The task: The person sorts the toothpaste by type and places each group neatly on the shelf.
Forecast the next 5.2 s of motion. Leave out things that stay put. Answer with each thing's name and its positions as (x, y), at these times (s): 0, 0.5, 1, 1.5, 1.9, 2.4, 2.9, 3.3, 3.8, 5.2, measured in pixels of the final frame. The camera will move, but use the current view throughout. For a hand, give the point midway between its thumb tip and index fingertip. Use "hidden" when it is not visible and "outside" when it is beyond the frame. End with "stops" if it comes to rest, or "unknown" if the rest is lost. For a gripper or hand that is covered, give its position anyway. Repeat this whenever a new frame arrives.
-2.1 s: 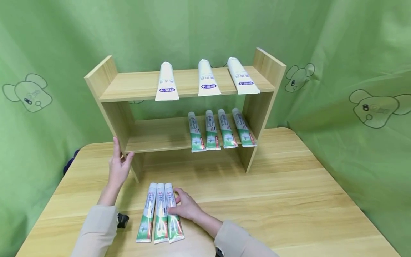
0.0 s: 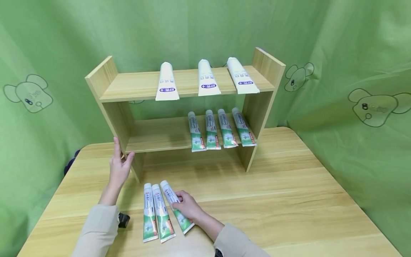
green and white toothpaste tube: (176, 207) (175, 201) (178, 192) (180, 188) (178, 182) (182, 172) (180, 168) (180, 164) (177, 153) (179, 141)
right hand: (183, 200) (183, 192) (188, 185) (189, 181) (187, 178) (193, 171) (193, 172) (191, 169) (188, 157) (186, 154)

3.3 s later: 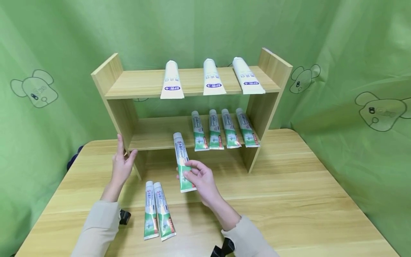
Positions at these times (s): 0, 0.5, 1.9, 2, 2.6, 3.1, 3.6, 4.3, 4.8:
green and white toothpaste tube: (183, 163) (180, 152) (182, 140) (182, 140) (181, 136) (181, 136) (181, 134) stops
right hand: (194, 169) (191, 156) (189, 153) (189, 153) (189, 149) (191, 150) (190, 147) (190, 144) (191, 144)

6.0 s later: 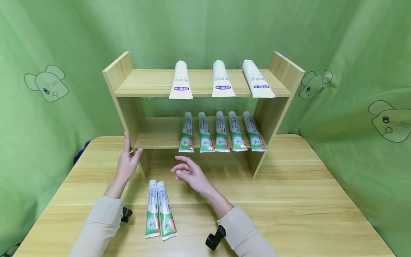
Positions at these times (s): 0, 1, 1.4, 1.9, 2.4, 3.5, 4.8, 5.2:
green and white toothpaste tube: (165, 210) (165, 210) (165, 210) (165, 210) (165, 210) (167, 209) (167, 195) (164, 190)
right hand: (186, 164) (180, 181) (178, 188) (176, 192) (173, 193) (175, 199) (175, 186) (175, 183)

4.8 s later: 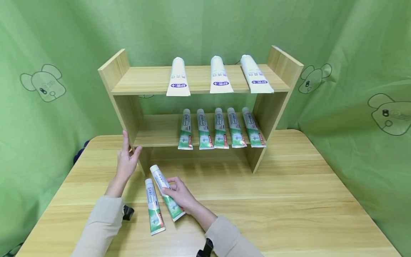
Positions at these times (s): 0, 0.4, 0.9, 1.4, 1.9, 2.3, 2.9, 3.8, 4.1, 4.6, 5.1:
green and white toothpaste tube: (167, 193) (164, 188) (164, 176) (165, 164) (165, 155) (164, 151) (166, 144) (165, 140) (166, 136) (166, 133) (167, 131)
right hand: (174, 183) (174, 181) (176, 172) (177, 163) (175, 163) (174, 162) (176, 158) (176, 158) (177, 154) (177, 151) (177, 150)

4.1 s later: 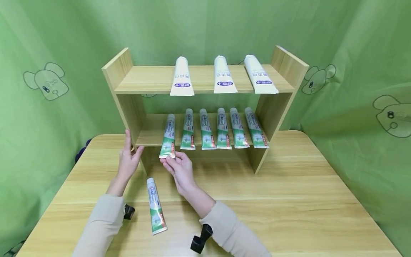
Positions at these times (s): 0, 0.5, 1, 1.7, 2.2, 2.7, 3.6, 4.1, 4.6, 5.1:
green and white toothpaste tube: (155, 206) (155, 206) (155, 206) (155, 206) (155, 206) (155, 206) (155, 207) (157, 206) (160, 204) (164, 196)
right hand: (179, 154) (180, 151) (180, 150) (175, 165) (168, 176) (167, 178) (161, 187) (163, 185) (163, 182) (164, 179)

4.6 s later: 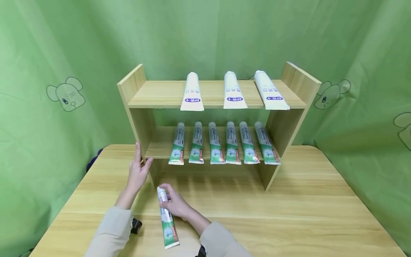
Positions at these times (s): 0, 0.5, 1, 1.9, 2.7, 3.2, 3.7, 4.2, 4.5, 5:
green and white toothpaste tube: (166, 218) (170, 210) (165, 211) (167, 195) (165, 184) (161, 174) (157, 164) (158, 156) (159, 154) (161, 150)
right hand: (170, 194) (171, 191) (171, 192) (174, 183) (176, 187) (171, 183) (166, 172) (167, 171) (169, 169) (170, 165)

